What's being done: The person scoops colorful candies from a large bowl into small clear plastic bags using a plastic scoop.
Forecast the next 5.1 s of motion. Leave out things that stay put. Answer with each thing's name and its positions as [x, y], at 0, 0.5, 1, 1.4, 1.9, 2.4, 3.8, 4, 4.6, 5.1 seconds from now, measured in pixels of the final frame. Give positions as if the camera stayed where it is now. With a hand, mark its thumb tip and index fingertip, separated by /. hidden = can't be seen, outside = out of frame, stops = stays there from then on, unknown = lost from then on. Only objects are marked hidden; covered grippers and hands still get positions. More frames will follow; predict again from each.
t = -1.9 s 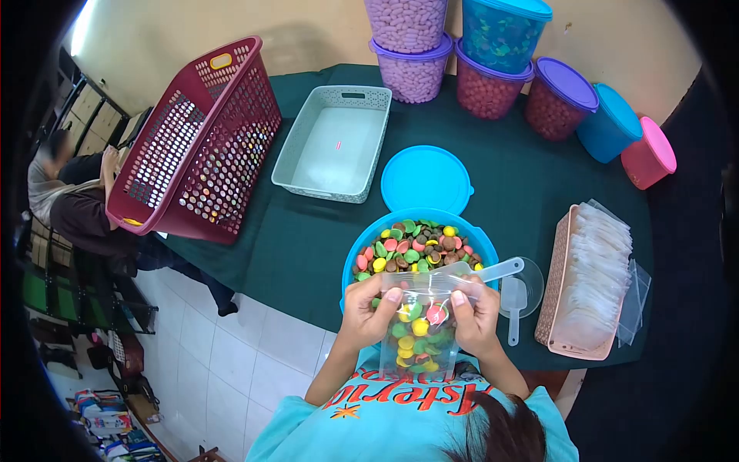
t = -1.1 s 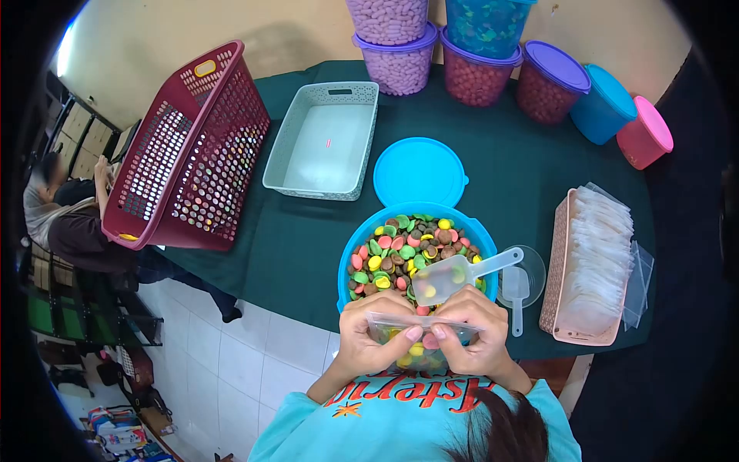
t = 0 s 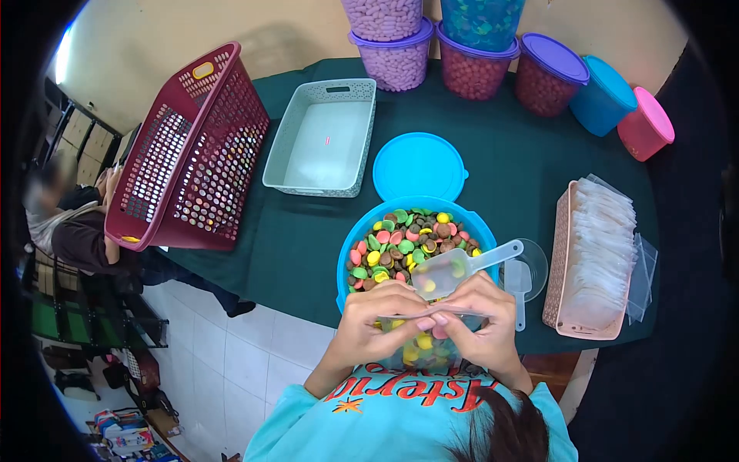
clear zip bag full of candies: [425, 338] [426, 333] [418, 337] [419, 344] [389, 341] [297, 295] [129, 213] [130, 218] hidden hidden
left hand: [431, 325]/[432, 313] [413, 313]/[412, 305] [392, 316]/[392, 312] [387, 323]/[385, 324] [393, 371]/[391, 333] [305, 325]/[297, 289] [134, 244]/[135, 211] [143, 238]/[138, 209] [232, 379]/[247, 384] outside
right hand: [435, 317]/[436, 308] [448, 308]/[452, 303] [454, 310]/[461, 306] [457, 315]/[465, 313] [439, 330]/[444, 321] [340, 346]/[345, 321] [227, 329]/[234, 307] [232, 339]/[243, 317] [300, 427]/[316, 412] outside

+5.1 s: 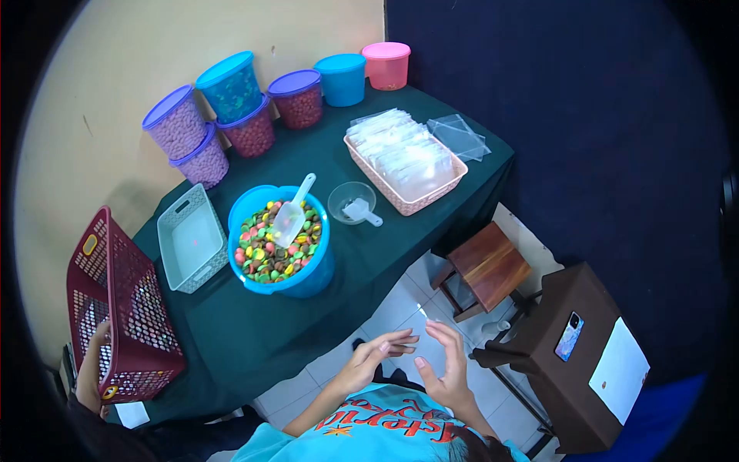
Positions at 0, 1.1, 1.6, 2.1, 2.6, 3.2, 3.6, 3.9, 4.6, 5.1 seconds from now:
clear plastic zip bag: hidden hidden [425, 168] [418, 159] [375, 212] [314, 349] [293, 344] [285, 331] [259, 297] [219, 298]
left hand: [387, 342]/[409, 336] [456, 203]/[450, 184] [455, 208]/[436, 199] [437, 202]/[417, 202] [353, 238]/[340, 223] [280, 396]/[272, 322] [282, 377]/[275, 314] unknown
right hand: [419, 359]/[429, 329] [463, 154]/[452, 150] [439, 166]/[432, 155] [431, 139]/[433, 140] [394, 183]/[391, 184] [333, 321]/[331, 326] [299, 319]/[274, 307] [285, 328]/[251, 316] [261, 281]/[245, 278] [227, 286]/[217, 281]

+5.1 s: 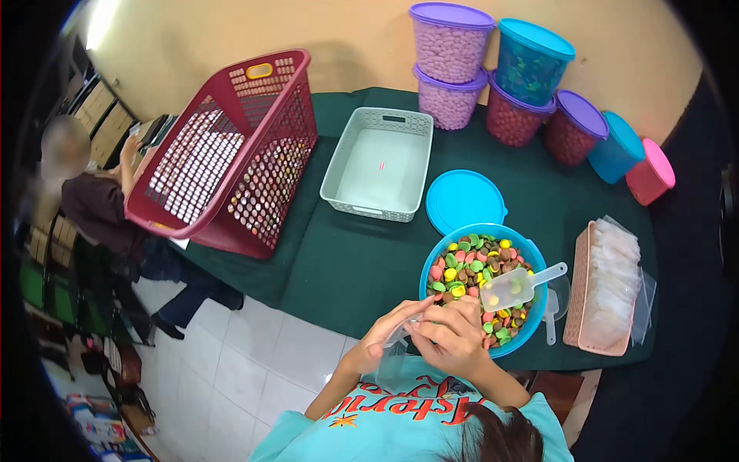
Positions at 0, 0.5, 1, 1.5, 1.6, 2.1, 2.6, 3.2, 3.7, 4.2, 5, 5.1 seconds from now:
clear plastic zip bag: [398, 344] [362, 314] [403, 289] [437, 296] [449, 295] [446, 332] [447, 322] [432, 327] [431, 308] [423, 309] [423, 297] [426, 296]
large translucent plastic scoop: [520, 286] [520, 286] [520, 286] [520, 286] [520, 286] [520, 286] [520, 286] [523, 292] [533, 283] [517, 252] [532, 247] [532, 247]
left hand: [368, 351]/[427, 298] [323, 319]/[391, 285] [341, 300]/[345, 291] [369, 291]/[368, 289] [376, 292]/[370, 280] [476, 365]/[502, 313] [450, 351]/[444, 288] [425, 366]/[432, 293] [431, 347]/[428, 277] [432, 351]/[417, 273] [430, 345]/[416, 260] [429, 340]/[418, 260]
right hand: [415, 330]/[415, 329] [381, 326]/[383, 318] [452, 323]/[451, 314] [490, 324]/[485, 326] [502, 324]/[497, 327] [498, 345]/[494, 343] [565, 291]/[575, 279] [551, 282]/[549, 274] [534, 283]/[538, 269] [516, 257]/[516, 242] [534, 244]/[537, 236] [534, 245]/[537, 237]

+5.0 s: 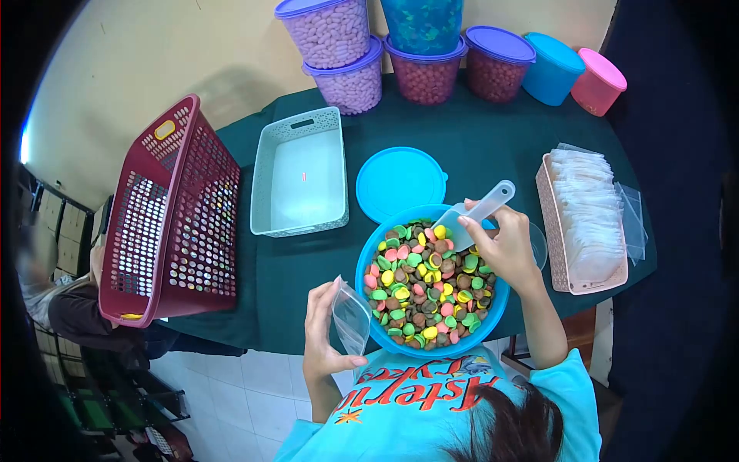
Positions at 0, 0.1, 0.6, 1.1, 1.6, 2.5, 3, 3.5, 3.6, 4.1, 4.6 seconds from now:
clear plastic zip bag: [351, 320] [352, 320] [345, 342] [348, 323] [356, 327] [376, 329] [382, 334] [355, 326] [352, 321] [359, 329] [352, 322]
large translucent plastic scoop: [469, 219] [469, 220] [471, 223] [472, 230] [451, 231] [439, 256] [403, 289] [448, 220] [441, 226] [438, 221] [441, 233]
left hand: [373, 369]/[336, 281] [366, 367]/[337, 281] [330, 362]/[317, 299] [355, 354]/[342, 301] [383, 365]/[308, 284] [402, 357]/[336, 287] [411, 354]/[351, 286] [376, 351]/[320, 286] [373, 350]/[314, 284] [381, 361]/[326, 290] [374, 355]/[319, 285]
right hand: [465, 220]/[470, 206] [465, 220]/[469, 208] [465, 226]/[468, 214] [471, 229]/[473, 222] [451, 226]/[454, 218] [442, 236]/[440, 231] [400, 307]/[414, 281] [450, 239]/[451, 223] [441, 241]/[440, 229] [439, 226]/[439, 215] [439, 232]/[446, 228]

